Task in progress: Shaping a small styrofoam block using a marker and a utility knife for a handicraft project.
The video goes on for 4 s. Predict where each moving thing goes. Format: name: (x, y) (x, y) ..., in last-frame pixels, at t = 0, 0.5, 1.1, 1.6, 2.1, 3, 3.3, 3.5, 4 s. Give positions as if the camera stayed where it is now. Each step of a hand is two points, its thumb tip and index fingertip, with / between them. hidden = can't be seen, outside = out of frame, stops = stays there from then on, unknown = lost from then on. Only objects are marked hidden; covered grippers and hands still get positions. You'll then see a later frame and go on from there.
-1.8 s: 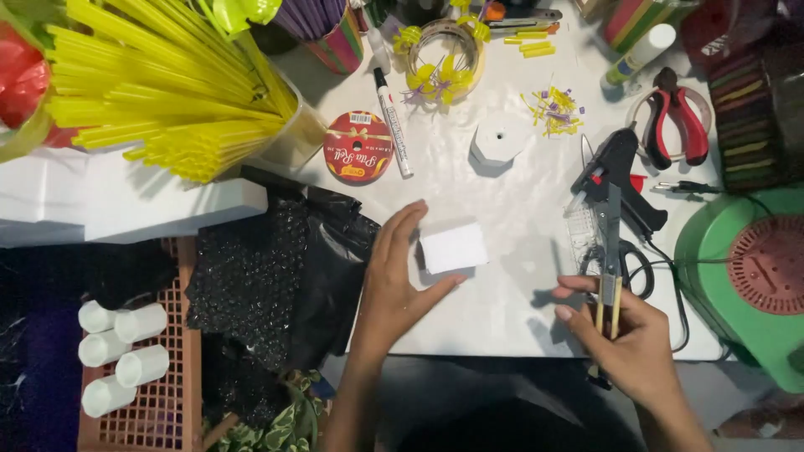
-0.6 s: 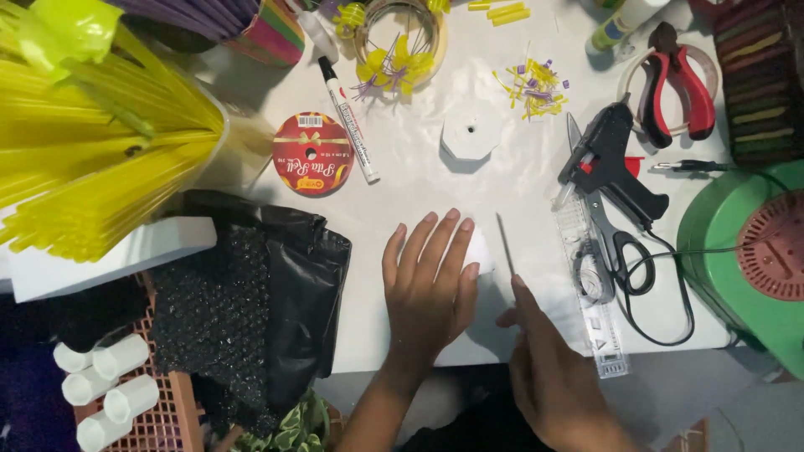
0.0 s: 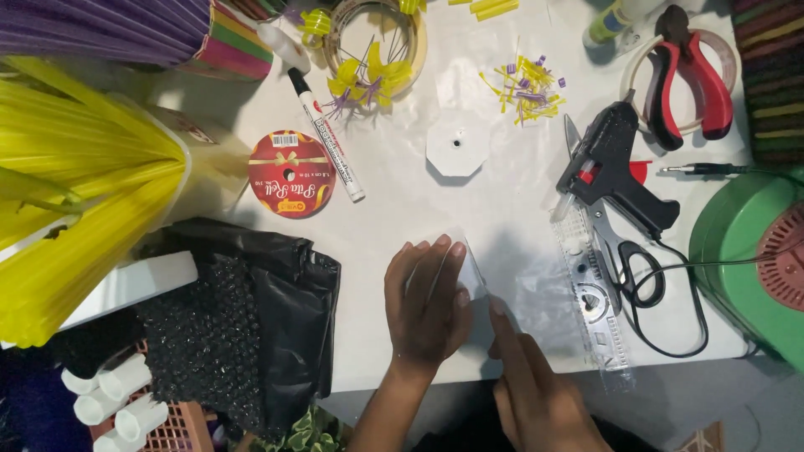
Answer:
right hand: (501, 376)/(495, 310) (500, 375)/(491, 316) (500, 378)/(493, 313) (505, 390)/(490, 315) (505, 359)/(488, 289) (492, 383)/(492, 319) (488, 375)/(485, 318) (488, 367)/(484, 316) (492, 367)/(480, 307)

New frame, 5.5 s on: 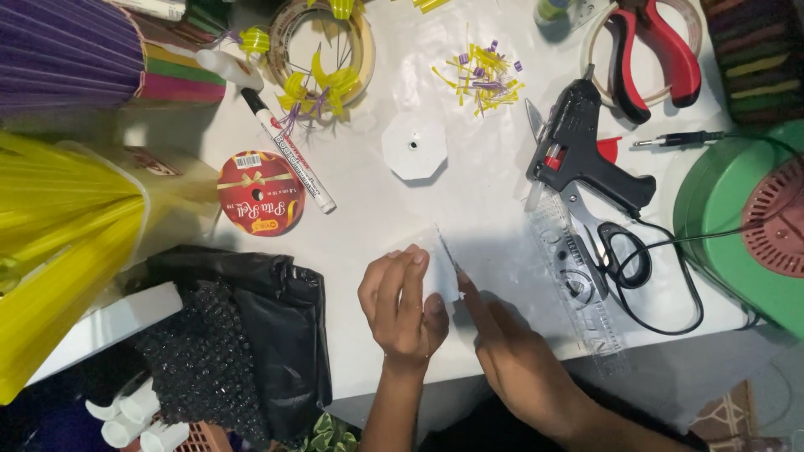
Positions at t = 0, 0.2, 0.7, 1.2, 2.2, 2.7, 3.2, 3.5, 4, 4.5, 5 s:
utility knife with pale yellow handle: (460, 274) (460, 275) (526, 294) (512, 306) (518, 251) (491, 245) (500, 286) (517, 292) (510, 292) (521, 292) (533, 306)
small rectangular styrofoam block: (428, 270) (429, 271) (416, 284) (390, 290) (434, 299) (387, 294) (363, 316) (360, 295) (359, 311) stops
left hand: (435, 295)/(422, 258) (432, 297)/(421, 258) (453, 325)/(449, 312) (396, 307)/(438, 277) (445, 343)/(453, 347) (416, 322)/(381, 335) (370, 341)/(353, 294) (377, 313)/(360, 254) (435, 333)/(448, 298) (530, 329)/(474, 335) (500, 258)/(448, 280)
right hand: (483, 339)/(460, 278) (484, 346)/(462, 282) (541, 339)/(531, 282) (525, 349)/(514, 290) (475, 318)/(491, 265) (491, 265)/(474, 266) (507, 326)/(499, 273) (525, 327)/(496, 303) (514, 321)/(493, 305) (527, 337)/(524, 296) (539, 351)/(543, 308)

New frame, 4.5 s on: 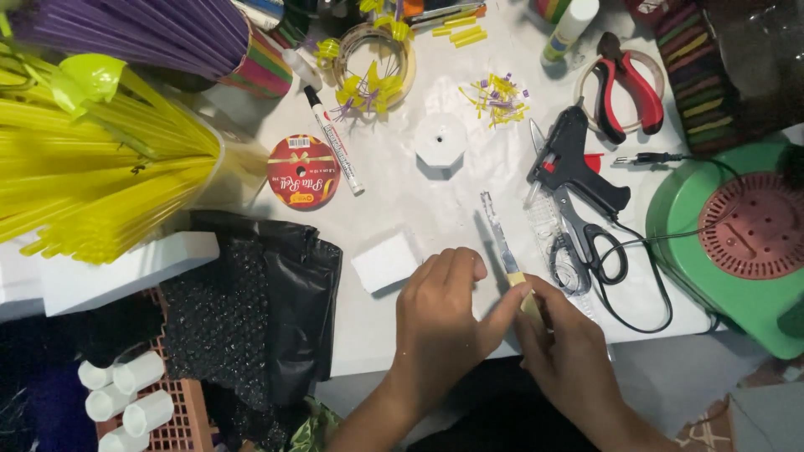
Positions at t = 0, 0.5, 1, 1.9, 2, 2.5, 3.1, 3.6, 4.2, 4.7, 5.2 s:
utility knife with pale yellow handle: (516, 277) (526, 291) (532, 286) (526, 284) (526, 282) (513, 278) (506, 275) (504, 269) stops
left hand: (524, 281)/(477, 283) (502, 230)/(458, 245) (464, 188)/(442, 190) (442, 207)/(441, 184) (444, 206)/(442, 193) (449, 213)/(450, 206) (449, 217)/(451, 206) (444, 219)/(452, 200) (441, 225)/(452, 203) (447, 227)/(457, 211) (451, 229)/(460, 213)
right hand: (520, 315)/(518, 283) (529, 330)/(534, 296) (535, 327)/(544, 289) (530, 320)/(530, 286) (529, 319)/(530, 287) (516, 318)/(521, 281) (510, 315)/(514, 275) (508, 305)/(513, 272) (508, 308)/(512, 273) (512, 310)/(512, 269) (505, 309)/(510, 265)

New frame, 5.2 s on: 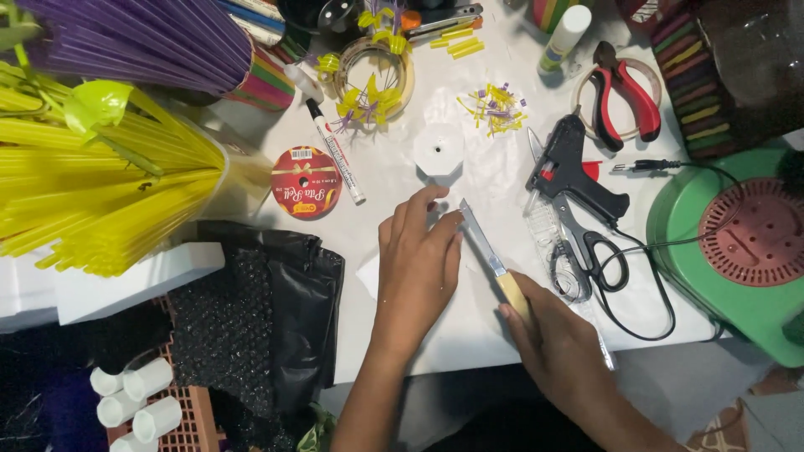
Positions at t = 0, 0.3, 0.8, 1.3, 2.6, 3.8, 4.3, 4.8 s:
utility knife with pale yellow handle: (505, 276) (511, 275) (508, 270) (520, 268) (564, 260) (597, 197) (617, 200) (601, 239)
left hand: (452, 238)/(461, 222) (453, 237)/(465, 216) (459, 236)/(461, 213) (463, 244)/(468, 217) (516, 234)/(477, 224) (478, 197)/(484, 161) (495, 218)/(471, 175) (429, 282)/(389, 231)
right hand: (507, 317)/(512, 273) (513, 315)/(518, 271) (509, 309)/(514, 273) (517, 306)/(526, 269) (546, 295)/(550, 267) (503, 272)/(584, 198) (500, 287)/(589, 192) (562, 283)/(574, 250)

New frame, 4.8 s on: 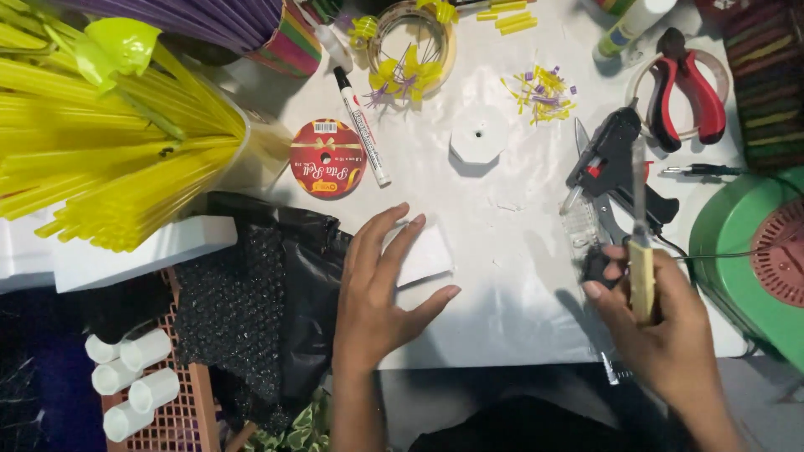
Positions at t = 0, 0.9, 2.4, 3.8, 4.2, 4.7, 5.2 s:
utility knife with pale yellow handle: (641, 247) (562, 238) (559, 224) (586, 197) (562, 199) (587, 215) (593, 230)
small rectangular styrofoam block: (418, 255) (465, 286) (459, 257) (455, 259) (462, 269) (470, 247) (457, 237)
left hand: (456, 281)/(421, 224) (476, 278)/(457, 239) (420, 237)/(438, 202) (412, 230)/(442, 200) (423, 236)/(460, 214) (462, 283)/(427, 210) (438, 265)/(450, 236)
right hand: (593, 291)/(609, 256) (528, 258)/(529, 269) (518, 241)/(506, 228) (497, 267)/(533, 200) (530, 242)/(557, 195) (555, 238)/(536, 236) (544, 242)/(539, 264)

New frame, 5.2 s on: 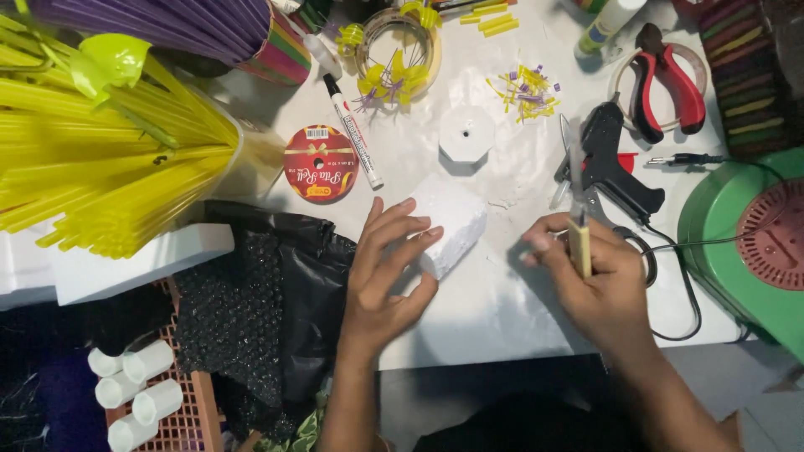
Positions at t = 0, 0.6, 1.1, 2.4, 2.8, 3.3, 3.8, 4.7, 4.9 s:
utility knife with pale yellow handle: (579, 222) (561, 188) (613, 147) (612, 237) (618, 259) (615, 279) (603, 279) (558, 278) (557, 279)
small rectangular styrofoam block: (446, 235) (466, 242) (461, 244) (427, 253) (433, 258) stops
octagonal styrofoam piece with center hole: (465, 137) (465, 137) (465, 137) (465, 137) (465, 137) (468, 141) (472, 138) (424, 255) (423, 255)
left hand: (430, 263)/(439, 234) (459, 271)/(441, 239) (454, 274)/(431, 243) (387, 287)/(423, 265) (430, 215)/(425, 183) (462, 175)/(502, 77) (468, 169)/(487, 70) (412, 287)/(441, 192) (413, 287)/(442, 195)
right hand: (532, 236)/(529, 259) (462, 258)/(521, 195) (557, 170)/(571, 156) (599, 260)/(575, 249) (607, 280)/(583, 264) (607, 300)/(579, 308) (591, 308)/(570, 301) (551, 318)/(540, 295) (549, 319)/(537, 295)

